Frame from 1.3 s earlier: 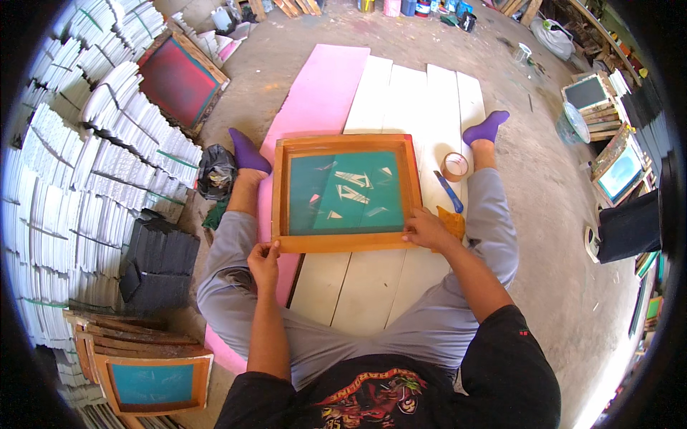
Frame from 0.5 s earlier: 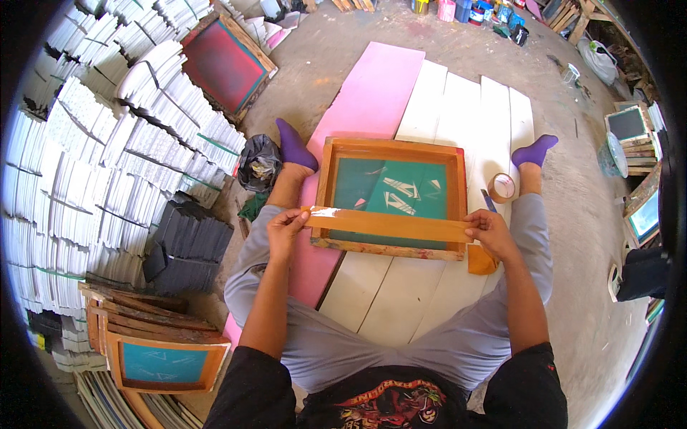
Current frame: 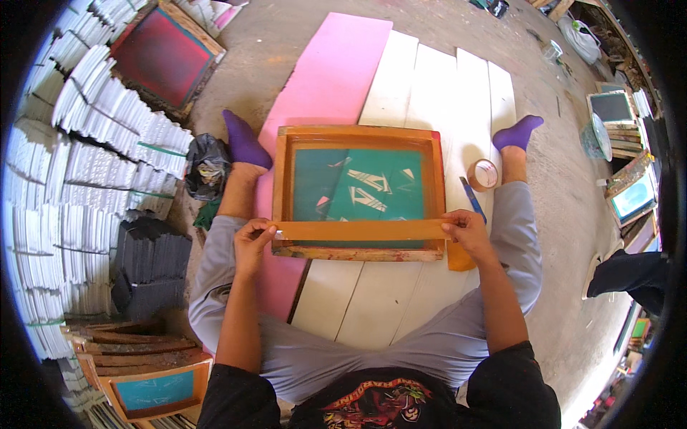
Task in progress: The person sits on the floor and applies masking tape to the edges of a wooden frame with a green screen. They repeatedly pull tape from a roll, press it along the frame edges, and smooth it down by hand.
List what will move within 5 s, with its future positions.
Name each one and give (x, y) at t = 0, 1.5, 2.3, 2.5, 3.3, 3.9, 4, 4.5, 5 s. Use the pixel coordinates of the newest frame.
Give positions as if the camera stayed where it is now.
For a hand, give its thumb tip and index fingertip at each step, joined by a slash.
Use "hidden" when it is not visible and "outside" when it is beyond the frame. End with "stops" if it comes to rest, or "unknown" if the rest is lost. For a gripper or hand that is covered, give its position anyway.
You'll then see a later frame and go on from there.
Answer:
strip of brown tape: (361, 230) (330, 257) (324, 307) (312, 324) (332, 327) (370, 297) (361, 277) (347, 253) (346, 231)
left hand: (269, 228)/(266, 227) (229, 272)/(223, 268) (245, 354)/(241, 341) (246, 358)/(242, 345) (287, 338)/(286, 329) (353, 292)/(349, 284) (355, 300)/(353, 288) (281, 276)/(274, 266) (229, 230)/(223, 224)
right hand: (441, 225)/(440, 220) (421, 230)/(420, 229) (415, 240)/(415, 235) (413, 238)/(413, 233) (473, 182)/(474, 172) (358, 279)/(365, 247) (354, 278)/(357, 249) (391, 262)/(392, 251) (437, 240)/(435, 232)

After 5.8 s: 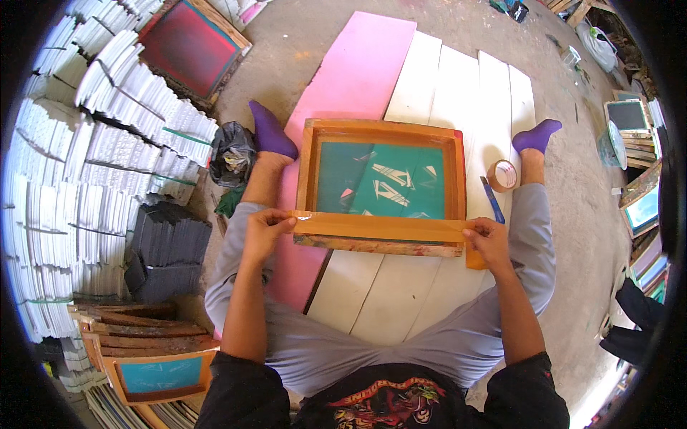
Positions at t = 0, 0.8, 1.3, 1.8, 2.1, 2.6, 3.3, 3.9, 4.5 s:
strip of brown tape: (379, 227) (381, 226) (379, 227) (382, 223) (382, 239) (380, 231) (380, 239) stops
left hand: (293, 219)/(292, 217) (298, 222)/(292, 220) (298, 223)/(297, 220) (300, 223)/(299, 217) (301, 234)/(301, 229) (301, 229)/(303, 226) (301, 238)/(306, 237) stops
right hand: (466, 232)/(468, 226) (462, 229)/(464, 228) (460, 233)/(461, 226) (465, 228)/(465, 223) (463, 241)/(463, 238) (459, 232)/(459, 227) (459, 246)/(454, 241) stops

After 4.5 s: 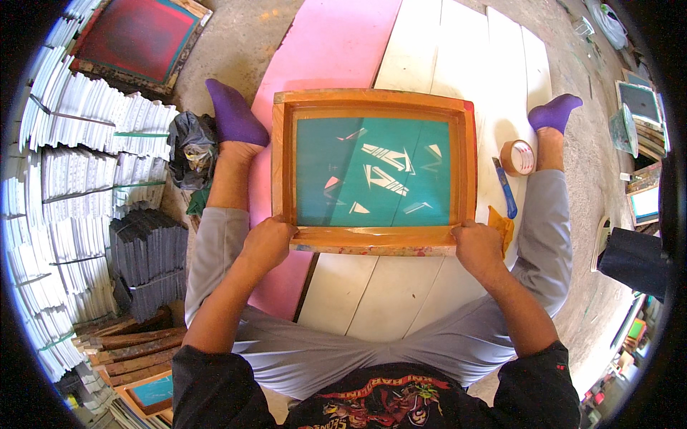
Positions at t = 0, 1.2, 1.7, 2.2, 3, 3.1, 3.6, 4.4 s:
left hand: (282, 238)/(291, 234) (284, 242)/(284, 240) (286, 239)/(284, 240) (288, 239)/(284, 240) (289, 238)/(286, 240) (289, 238)/(286, 240) (291, 236)/(288, 236) (298, 221)/(295, 221)
right hand: (464, 240)/(459, 236) (460, 243)/(457, 240) (459, 243)/(458, 242) (460, 243)/(458, 241) (458, 239)/(460, 241) (458, 239)/(459, 241) (457, 237)/(459, 239) (451, 221)/(450, 220)

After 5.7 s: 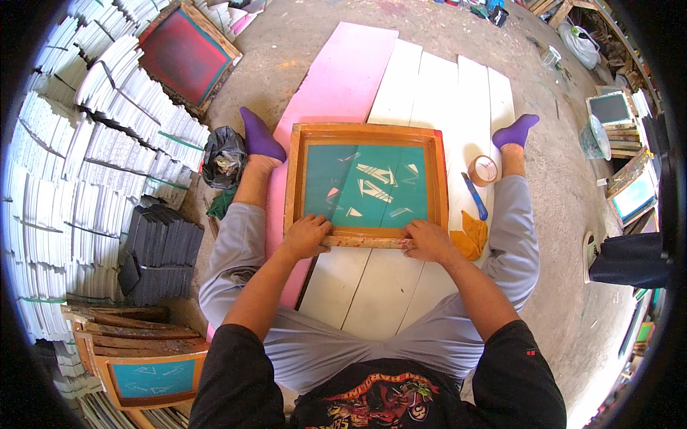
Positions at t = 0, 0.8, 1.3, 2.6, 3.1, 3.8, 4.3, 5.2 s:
left hand: (325, 251)/(328, 231) (315, 251)/(313, 232) (291, 240)/(282, 218) (297, 234)/(294, 233) (292, 231)/(290, 231) (305, 219)/(301, 229) (315, 209)/(307, 230) (307, 224)/(303, 227)
right hand: (406, 252)/(409, 235) (411, 258)/(415, 236) (348, 260)/(352, 238) (319, 227)/(320, 224) (305, 232)/(311, 233) (319, 216)/(322, 219) (316, 224)/(316, 223) (324, 251)/(328, 232)

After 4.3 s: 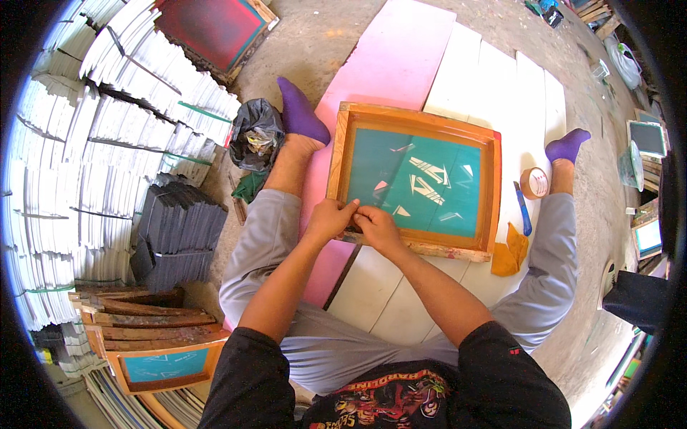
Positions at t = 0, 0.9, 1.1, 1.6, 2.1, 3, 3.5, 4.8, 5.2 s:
left hand: (358, 201)/(345, 222) (347, 216)/(341, 217) (344, 217)/(337, 221) (342, 215)/(330, 219) (341, 215)/(327, 220) (341, 218)/(328, 221) (337, 219)/(328, 222) (342, 218)/(329, 222) (338, 218)/(322, 226)
right hand: (357, 217)/(356, 215) (362, 248)/(368, 227) (362, 247)/(369, 227) (367, 248)/(379, 231) (366, 241)/(377, 232) (360, 242)/(370, 229) (363, 241)/(374, 225) (349, 239)/(348, 217) (349, 239)/(346, 216)

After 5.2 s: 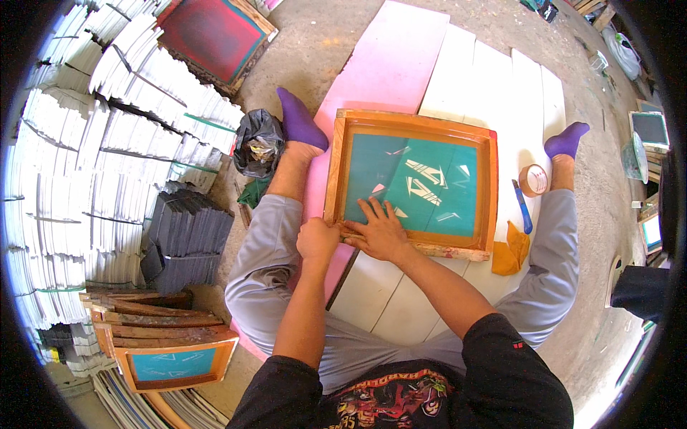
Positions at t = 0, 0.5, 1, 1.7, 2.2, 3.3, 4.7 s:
left hand: (338, 221)/(324, 230) (334, 224)/(326, 226) (331, 219)/(325, 224) (330, 217)/(327, 224) (331, 217)/(328, 223) (342, 231)/(339, 218) (354, 248)/(353, 229)
right hand: (348, 241)/(346, 220) (342, 241)/(341, 219) (339, 241)/(341, 218) (338, 250)/(346, 229) (342, 253)/(345, 227) (359, 249)/(368, 232) (442, 263)/(452, 240)

